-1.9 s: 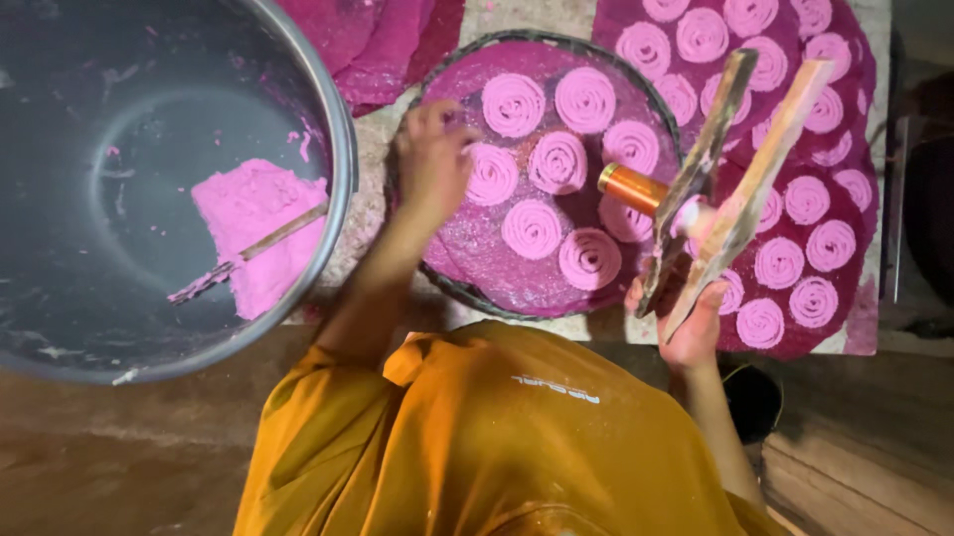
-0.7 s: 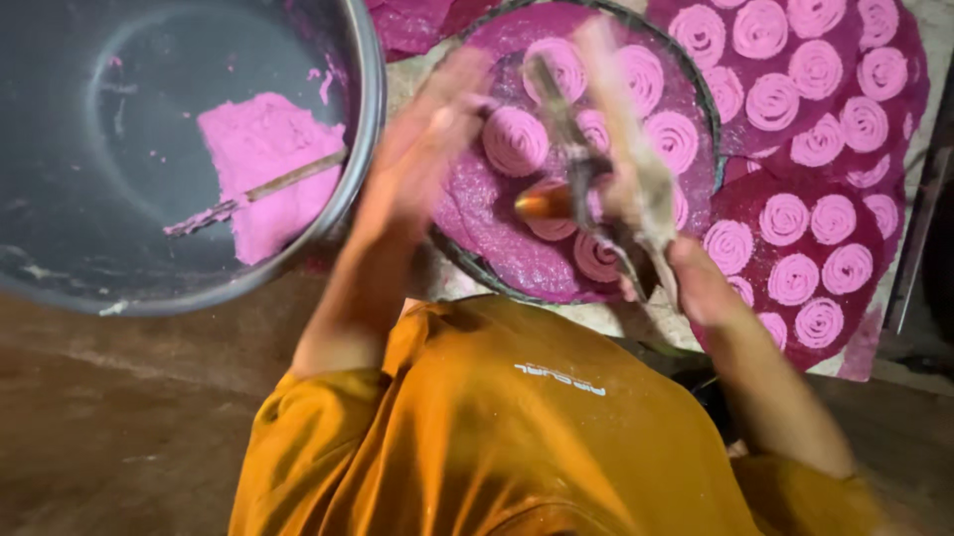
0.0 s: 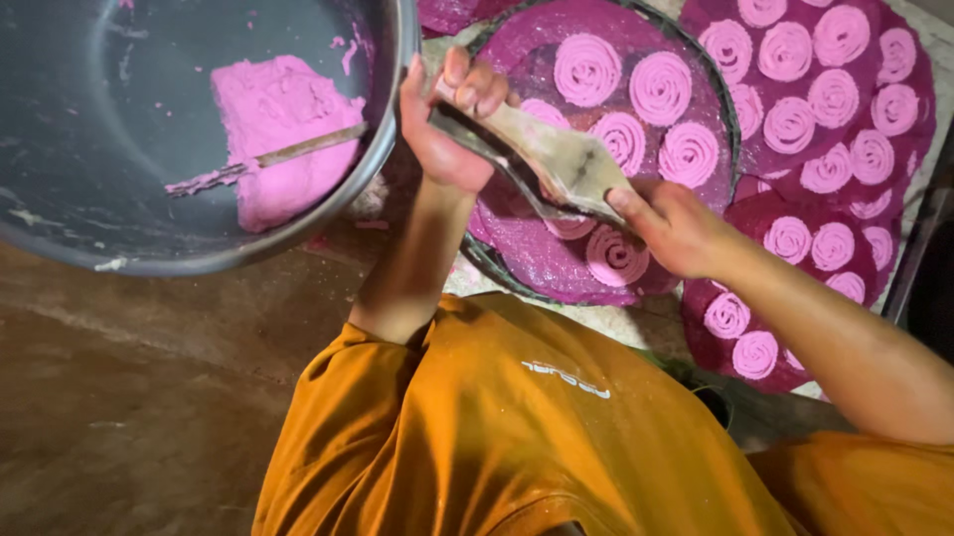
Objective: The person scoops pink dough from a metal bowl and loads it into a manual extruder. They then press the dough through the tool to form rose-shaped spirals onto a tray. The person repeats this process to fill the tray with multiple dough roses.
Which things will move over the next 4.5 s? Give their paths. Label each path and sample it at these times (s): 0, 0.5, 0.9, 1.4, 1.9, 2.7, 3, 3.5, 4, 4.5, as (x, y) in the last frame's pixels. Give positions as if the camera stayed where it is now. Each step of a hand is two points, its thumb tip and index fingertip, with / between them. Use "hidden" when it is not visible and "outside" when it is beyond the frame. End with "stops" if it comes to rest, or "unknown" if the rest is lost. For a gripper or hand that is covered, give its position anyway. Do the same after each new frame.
wooden dough extruder with copper barrel: (566, 176) (582, 159) (599, 171) (607, 171) (600, 180) (711, 117) (728, 151) (739, 221) (742, 235) (754, 238)
left hand: (405, 60)/(444, 86) (416, 21)/(469, 50) (434, 33)/(483, 61) (456, 33)/(501, 63) (459, 39)/(493, 73) (580, 141)/(590, 124) (567, 123)/(572, 103) (523, 161)/(529, 126) (520, 167)/(522, 117) (369, 110)/(398, 89)
right hand: (609, 195)/(612, 215) (639, 179)/(646, 213) (663, 190)/(664, 222) (673, 188)/(673, 228) (664, 199)/(670, 244) (766, 165)/(714, 181) (774, 215)/(714, 205) (750, 294)/(690, 264) (756, 303)/(694, 276) (763, 307)/(707, 278)

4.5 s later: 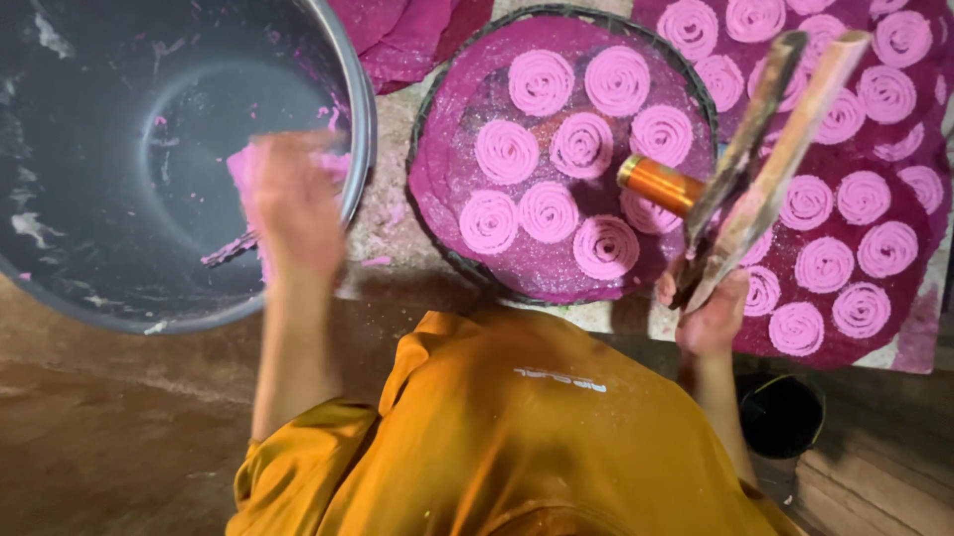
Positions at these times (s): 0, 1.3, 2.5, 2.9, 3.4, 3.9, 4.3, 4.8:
wooden dough extruder with copper barrel: (715, 208) (335, 83) (335, 83) (335, 83) (335, 83) (335, 83) (381, 92) (357, 21)
round magenta mesh sheet with dough roses: (562, 159) (541, 172) (512, 193) (539, 211) (783, 243) (824, 249) (804, 247) (804, 247)
left hand: (311, 170)/(330, 148) (427, 237)/(439, 207) (412, 173)/(404, 163) (476, 142)/(468, 137) (777, 158)/(770, 146) (653, 170)/(652, 150) (423, 349)/(416, 320) (189, 435)/(173, 405)
right hand: (747, 277)/(690, 259) (512, 78)/(514, 48) (670, 194)/(672, 192) (729, 206)/(725, 199) (950, 327)/(950, 323) (830, 182)/(846, 169) (402, 124)/(402, 85) (384, 55)/(403, 24)

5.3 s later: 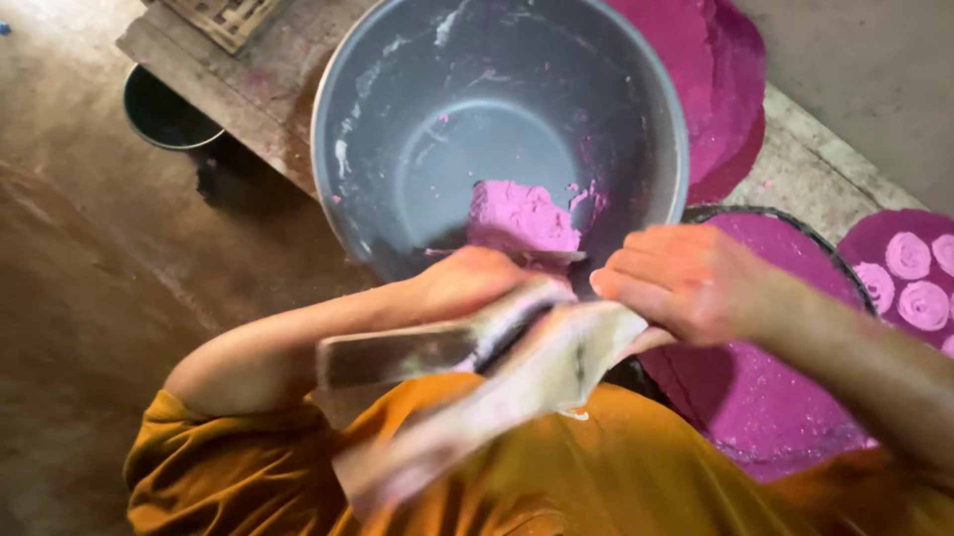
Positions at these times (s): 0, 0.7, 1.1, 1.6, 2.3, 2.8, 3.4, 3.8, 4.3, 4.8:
wooden dough extruder with copper barrel: (522, 335) (385, 227) (316, 176) (315, 173) (309, 153) (426, 190) (396, 177) (382, 175) (344, 161) (320, 142)
dough-covered spatula stick: (514, 255) (514, 255) (463, 246) (470, 257) (483, 278) (510, 172) (485, 178) (482, 191) (445, 177) (354, 131)
lump of pink dough: (522, 220) (522, 220) (522, 220) (522, 220) (478, 248) (491, 270) stops
left hand: (543, 344)/(567, 319) (351, 304)/(375, 309) (371, 192)/(345, 150) (388, 179)/(348, 136) (315, 142)/(306, 90) (435, 222)/(420, 135) (420, 195)/(424, 166) (400, 199)/(397, 149) (401, 174)/(386, 125) (382, 144)/(318, 75)
right hand: (613, 350)/(594, 276) (591, 153)/(573, 154) (501, 247)/(505, 232) (503, 184)/(510, 181) (518, 275)/(497, 266) (543, 189)/(534, 173) (531, 194)/(515, 180) (564, 221)/(534, 191) (540, 210)/(522, 182) (546, 192)/(499, 136)

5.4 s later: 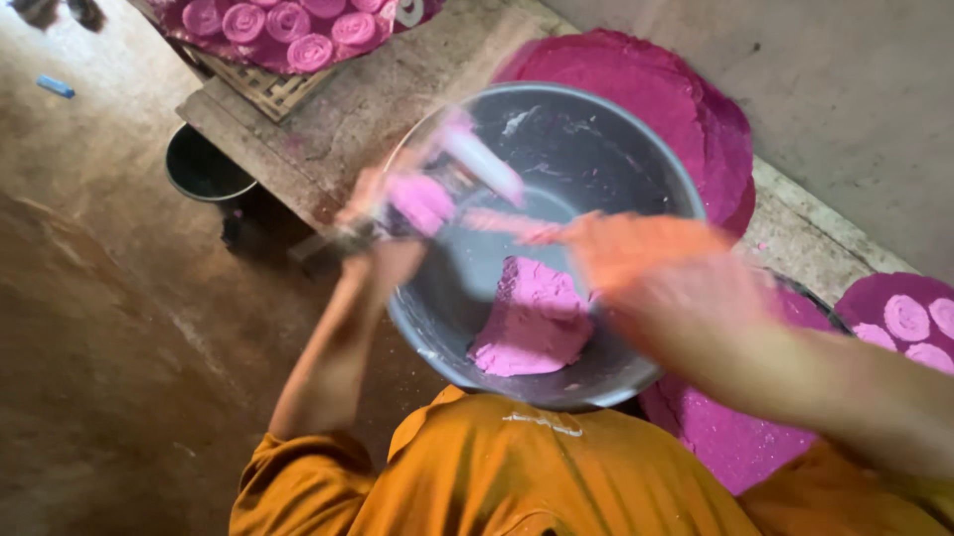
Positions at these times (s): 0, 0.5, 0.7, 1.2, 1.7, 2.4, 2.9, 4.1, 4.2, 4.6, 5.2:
wooden dough extruder with copper barrel: (419, 197) (428, 170) (466, 182) (350, 223) (370, 239) (364, 254) (375, 249) (401, 256) (402, 254) (399, 247) (408, 250)
dough-covered spatula stick: (566, 234) (504, 272) (518, 217) (803, 378) (762, 378) stops
lump of pink dough: (532, 319) (532, 319) (532, 319) (532, 319) (532, 319) (540, 327) (540, 321) (516, 311) (514, 307) (525, 305) (519, 314)
left hand: (441, 197)/(418, 162) (448, 187)/(430, 149) (474, 198)/(412, 133) (393, 249)/(377, 230) (410, 264)/(399, 248) (408, 275)/(400, 261) (416, 269)/(413, 259) (439, 276)/(421, 245) (436, 275)/(424, 244) (437, 274)/(439, 258) (440, 277)/(435, 253)
right hand: (584, 263)/(592, 249) (535, 296)/(518, 266) (549, 258)/(539, 230) (811, 399)/(816, 392) (604, 289)/(597, 277) (579, 274)/(575, 287) (600, 292)/(594, 292) (461, 333)/(450, 291) (450, 318)/(440, 278) (622, 322)/(611, 320) (573, 312)/(553, 303)

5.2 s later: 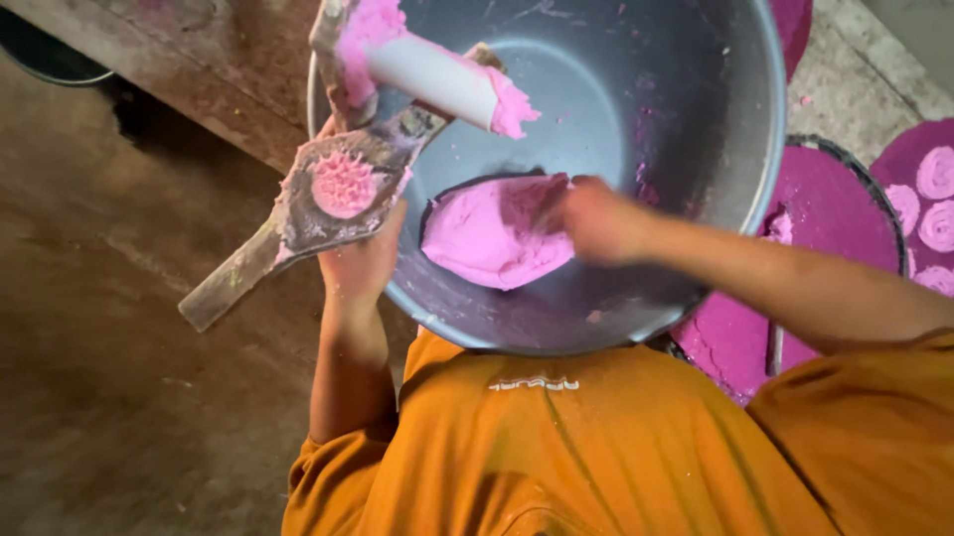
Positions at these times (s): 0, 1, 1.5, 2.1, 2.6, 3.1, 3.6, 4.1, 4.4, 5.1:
wooden dough extruder with copper barrel: (347, 173) (340, 165) (341, 170) (347, 173) (331, 148) (683, 268) outside (937, 461) (847, 361) outside
lump of pink dough: (498, 231) (449, 228) (451, 236) (458, 223) (493, 210) stops
left hand: (395, 200)/(383, 171) (387, 188)/(343, 131) (389, 187)/(338, 130) (392, 182)/(345, 128) (352, 165)/(329, 136) (645, 307)/(651, 296) outside (937, 484)/(925, 448) (807, 347)/(852, 303) (777, 230)/(799, 214)
right hand: (561, 216)/(537, 208) (545, 129)/(539, 128) (483, 248)/(460, 240) (411, 232)/(398, 183) (441, 201)/(427, 133) outside outside outside (913, 467)/(808, 390) outside

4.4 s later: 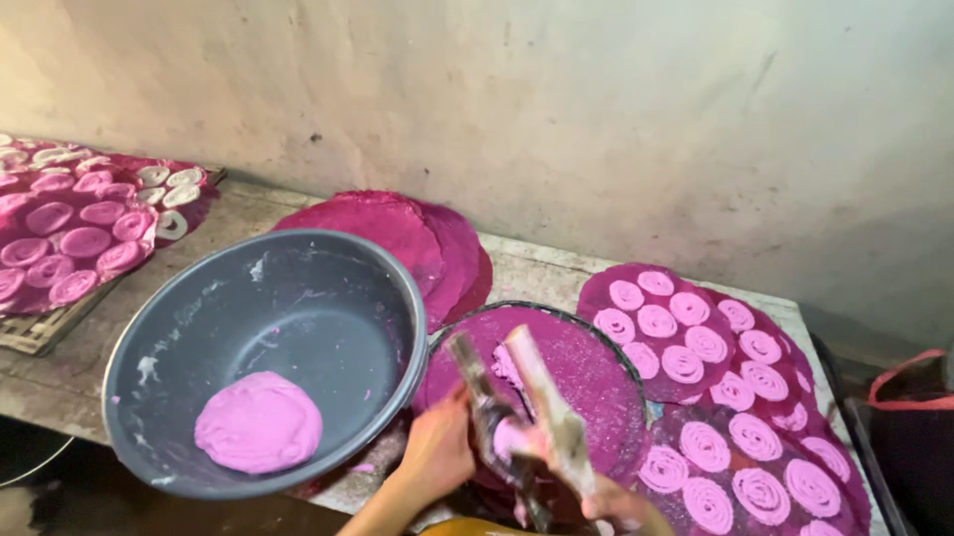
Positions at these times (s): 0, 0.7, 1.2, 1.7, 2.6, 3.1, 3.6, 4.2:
wooden dough extruder with copper barrel: (511, 436) (712, 425) (771, 425) (569, 355) (511, 395) (509, 382) (512, 380) (548, 396)
dough-covered spatula stick: (516, 381) (516, 381) (468, 313) (232, 398) stops
left hand: (475, 435)/(483, 389) (468, 363)/(478, 348) (458, 331)/(465, 329) (406, 376)/(409, 330) (431, 312)/(442, 313) (427, 302)/(442, 308) (431, 297)/(449, 303) (470, 327)/(503, 342)
right hand: (592, 512)/(526, 482) (684, 523)/(675, 437) (751, 474)/(741, 453) (640, 388)/(585, 376) (576, 419)/(583, 455) (569, 403)/(570, 455) (569, 402)/(570, 451) (598, 401)/(577, 424)

